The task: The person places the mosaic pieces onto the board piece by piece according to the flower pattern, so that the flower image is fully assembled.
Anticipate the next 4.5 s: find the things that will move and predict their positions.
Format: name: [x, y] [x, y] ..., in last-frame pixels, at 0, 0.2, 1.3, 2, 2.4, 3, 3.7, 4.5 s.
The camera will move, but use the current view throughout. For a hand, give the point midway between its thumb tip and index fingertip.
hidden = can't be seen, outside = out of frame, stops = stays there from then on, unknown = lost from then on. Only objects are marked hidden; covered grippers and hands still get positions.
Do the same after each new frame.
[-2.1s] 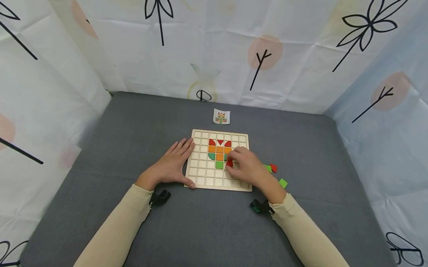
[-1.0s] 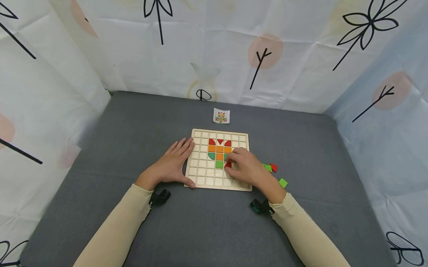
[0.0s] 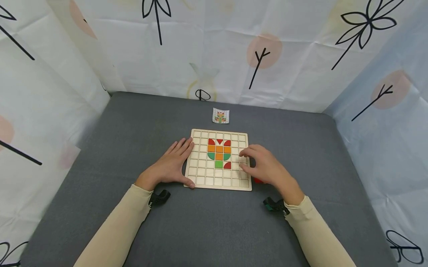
light green square tile: [267, 168] [267, 168] [267, 168] [267, 168] [267, 168] [267, 167] [268, 165] [262, 161]
right hand: [240, 162] [247, 160] [269, 162] [268, 167] [267, 169] [267, 169] [266, 168] [261, 163]

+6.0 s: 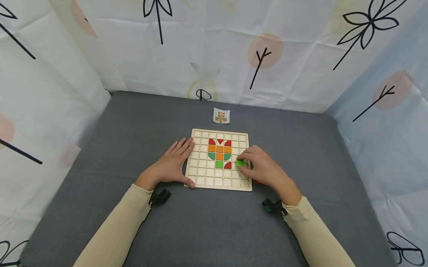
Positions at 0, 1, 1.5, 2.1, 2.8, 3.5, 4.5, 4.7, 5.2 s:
right hand: [237, 166] [234, 167] [241, 164] [256, 161] [263, 166] [263, 170] [264, 171] [265, 171] [266, 168]

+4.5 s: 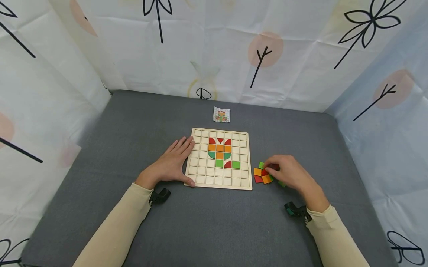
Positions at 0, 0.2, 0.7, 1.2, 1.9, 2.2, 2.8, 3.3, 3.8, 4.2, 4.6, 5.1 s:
red quarter-circle tile: [264, 172] [265, 171] [264, 168] [264, 168] [264, 167] [262, 164] [248, 158] [240, 158] [234, 158] [228, 157] [220, 158] [214, 160]
right hand: [264, 171] [266, 170] [266, 167] [262, 170] [261, 169] [258, 167] [244, 161] [237, 160] [231, 159] [224, 160] [218, 160] [211, 162]

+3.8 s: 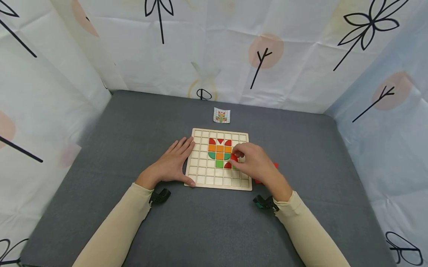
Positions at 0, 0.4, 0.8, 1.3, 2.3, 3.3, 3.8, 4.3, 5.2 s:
red quarter-circle tile: [234, 158] [228, 157] [221, 158] [214, 160] [211, 162] stops
right hand: [231, 160] [225, 160] [218, 160] [212, 162] [209, 165] [209, 165] [211, 162] [225, 159] [257, 154]

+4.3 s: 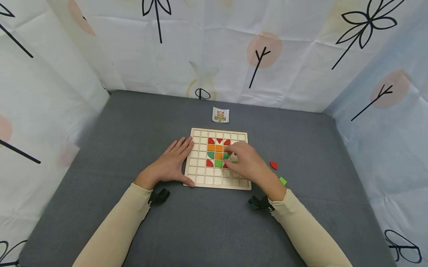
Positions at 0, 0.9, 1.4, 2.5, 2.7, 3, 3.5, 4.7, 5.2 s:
light green square tile: [262, 166] [262, 166] [262, 166] [262, 165] [262, 165] [262, 165] [261, 163] [241, 157] [233, 155]
right hand: [224, 158] [256, 154] [264, 159] [262, 167] [262, 167] [261, 167] [261, 165] [242, 160] [233, 157]

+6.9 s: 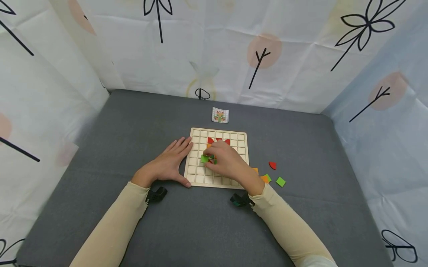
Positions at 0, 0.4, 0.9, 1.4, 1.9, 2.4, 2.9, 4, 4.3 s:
right hand: [203, 162] [199, 163] [201, 163] [200, 162] [210, 162] [222, 162] [242, 162] [275, 165] [279, 168]

